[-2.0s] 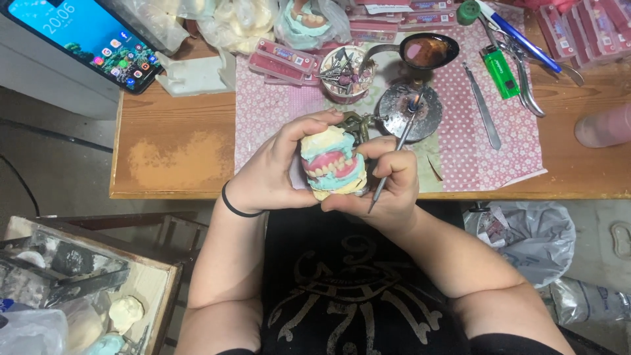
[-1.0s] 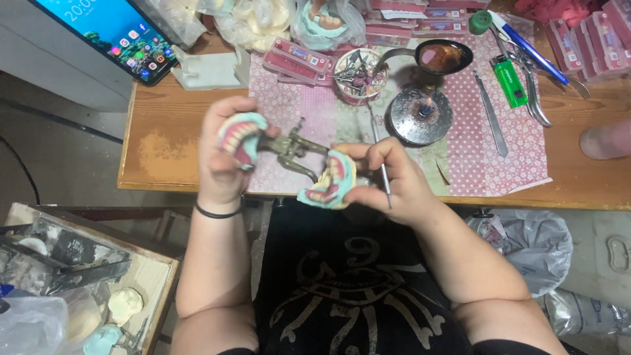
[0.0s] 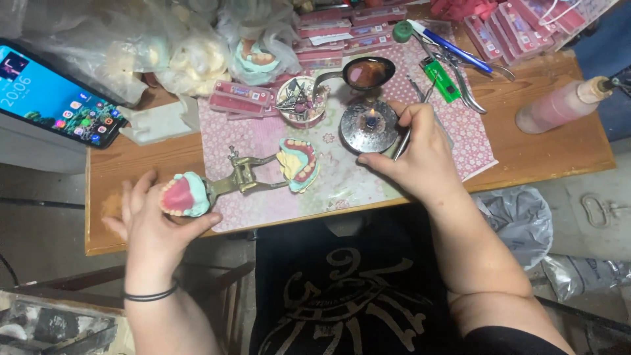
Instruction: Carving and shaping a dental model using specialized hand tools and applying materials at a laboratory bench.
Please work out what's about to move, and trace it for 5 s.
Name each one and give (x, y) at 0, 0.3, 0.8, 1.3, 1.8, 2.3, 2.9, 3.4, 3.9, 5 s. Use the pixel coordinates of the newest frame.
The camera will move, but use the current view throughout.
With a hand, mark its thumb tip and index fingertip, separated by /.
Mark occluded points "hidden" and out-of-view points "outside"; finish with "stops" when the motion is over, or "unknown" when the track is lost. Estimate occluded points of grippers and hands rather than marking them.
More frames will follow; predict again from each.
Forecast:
brass articulator with dental models: (242, 177) (248, 175) (248, 175) (248, 175) (248, 175) (247, 170) (265, 161) (281, 157) (262, 163) (262, 159)
thin steel wax carver: (409, 133) (427, 135) (431, 131) (426, 131) (457, 110) (458, 113) (459, 121) stops
round metal alcohol burner: (370, 128) (388, 129) (391, 128) (389, 123) (381, 119) stops
paper cup of dental burs: (301, 102) (301, 102) (311, 103) (312, 93) (309, 88) stops
blackened wax ladle: (368, 73) (368, 73) (367, 75) (369, 59) stops
left hand: (219, 219)/(179, 186) (257, 205)/(204, 127) (303, 138)/(306, 89) (308, 125)/(309, 74) (300, 123)/(317, 47) (305, 203)/(289, 172) (323, 175)/(311, 161) (329, 180)/(315, 160) (209, 215)/(180, 193) (215, 219)/(202, 208)
right hand: (362, 161)/(405, 124) (385, 162)/(424, 127) (389, 160)/(427, 126) (387, 154)/(423, 127) (412, 165)/(440, 97) (488, 135)/(475, 131) (480, 90)/(474, 79) (458, 73)/(447, 67) (487, 58)/(493, 65) (194, 193)/(200, 179)

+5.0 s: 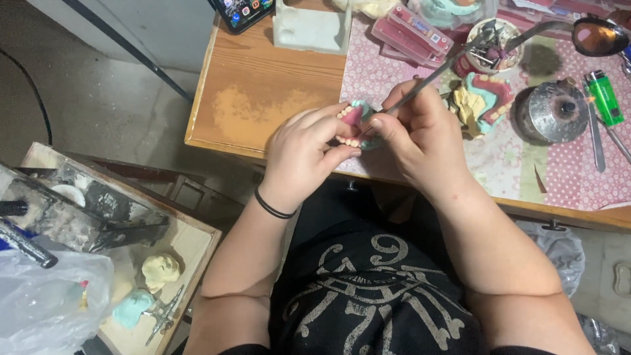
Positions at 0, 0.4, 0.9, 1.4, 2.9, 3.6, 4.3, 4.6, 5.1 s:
brass articulator with dental models: (434, 106) (431, 110) (423, 99) (430, 102) (438, 109) (463, 108) (444, 115) (477, 123) (505, 119)
steel wax spatula: (419, 87) (413, 87) (395, 85) (397, 72) outside outside stops
round metal alcohol burner: (554, 113) (554, 113) (554, 113) (554, 113) (554, 113) (554, 113) (567, 104) (578, 97) (580, 98)
left hand: (358, 152)/(350, 135) (355, 152)/(348, 136) (354, 146)/(346, 132) (358, 146)/(348, 131) (373, 151)/(366, 136) (422, 157)/(406, 108) (442, 141)/(442, 87) (473, 151)/(478, 92) (427, 114)/(424, 93)
right hand: (372, 115)/(386, 101) (369, 112)/(384, 103) (353, 124)/(365, 119) (354, 123)/(360, 116) outside (547, 149)/outside (561, 134)/outside (572, 128)/outside outside

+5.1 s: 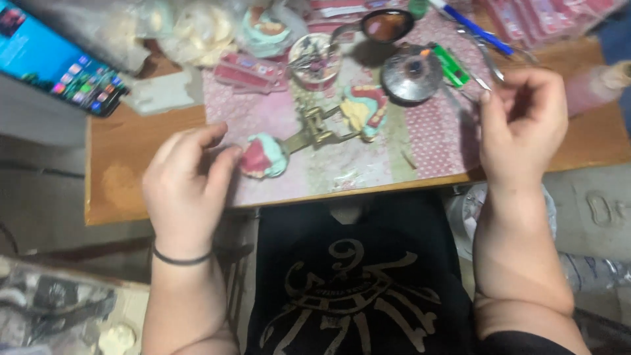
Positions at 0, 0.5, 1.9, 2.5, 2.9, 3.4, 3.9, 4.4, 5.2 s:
brass articulator with dental models: (315, 128) (297, 125) (307, 134) (326, 135) (342, 147) (303, 150) (225, 132) (214, 130) (204, 132)
thin steel wax carver: (467, 97) (467, 97) (467, 97) (467, 97) (467, 97) (470, 98) (442, 116) (402, 141) (305, 191)
left hand: (240, 147)/(226, 133) (258, 177)/(254, 171) (279, 197)/(261, 131) (291, 210)/(305, 148) (312, 229)/(319, 183) (295, 248)/(288, 190) (267, 209)/(236, 163) (261, 194)/(232, 156) (254, 206)/(220, 157)
right hand: (486, 93)/(502, 84) (265, 177)/(264, 157) (282, 190)/(280, 161) (304, 198)/(300, 164) (393, 161)/(394, 156) (490, 110)/(486, 105) (494, 112)/(491, 113) (367, 136)/(349, 96) (263, 206)/(286, 192)

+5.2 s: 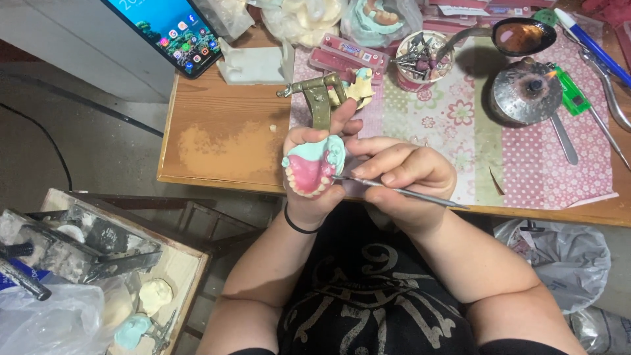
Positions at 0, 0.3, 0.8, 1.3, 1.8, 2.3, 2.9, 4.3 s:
thin steel wax carver: (399, 191) (394, 193) (396, 190) (395, 192) (390, 192) (400, 188) (397, 193) (387, 186)
right hand: (363, 198)/(388, 189) (357, 199)/(382, 191) (355, 194)/(378, 188) (352, 194)/(377, 188) (349, 193)/(370, 188) (363, 193)/(384, 185) (355, 197)/(378, 191) (344, 168)/(367, 193)

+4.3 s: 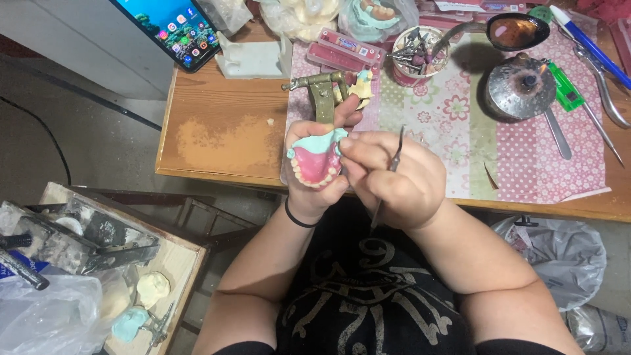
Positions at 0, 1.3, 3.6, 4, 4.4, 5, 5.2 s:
brass articulator with dental models: (322, 105) (338, 110) (387, 49) (385, 49) (369, 47) (324, 86) (359, 86)
thin steel wax carver: (388, 177) hidden (603, 143) stops
green lighter: (564, 87) (564, 87) (564, 87) (578, 55) (587, 67) stops
left hand: (352, 184)/(327, 131) (359, 184)/(335, 142) (409, 148)/(384, 93) (409, 147)/(383, 94) (394, 143)/(366, 88) (352, 204)/(321, 134) (379, 192)/(351, 126)

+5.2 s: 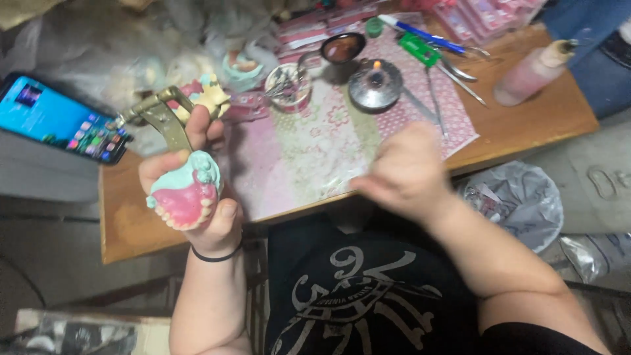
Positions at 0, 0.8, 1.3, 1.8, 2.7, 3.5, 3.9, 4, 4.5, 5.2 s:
brass articulator with dental models: (174, 133) (225, 105) (223, 102) (224, 102) (239, 106) (234, 101) (229, 104) (225, 103) (227, 106) (238, 109)
pink squeeze bottle with nozzle: (531, 74) (362, 149) (301, 166) (298, 165) (546, 72) (523, 81) stops
flat steel scalpel: (419, 105) (419, 105) (419, 105) (419, 105) (419, 105) (428, 96) (433, 90) (393, 113) (297, 161) (301, 166)
left hand: (232, 203)/(186, 162) (274, 166)/(241, 133) (266, 168)/(239, 132) (264, 169)/(238, 132) (275, 170)/(243, 132) (274, 168)/(243, 132) (269, 169)/(240, 135) (270, 168)/(240, 135) (274, 172)/(243, 137) (286, 177)/(254, 138)
right hand: (351, 176)/(375, 178) (349, 180)/(367, 124) (297, 202)/(301, 142) (296, 198)/(294, 140) (528, 81)/(554, 56) (430, 99)/(437, 91) (447, 106)/(438, 88) (400, 122)/(390, 106) (316, 160)/(300, 148) (318, 161)/(321, 163)

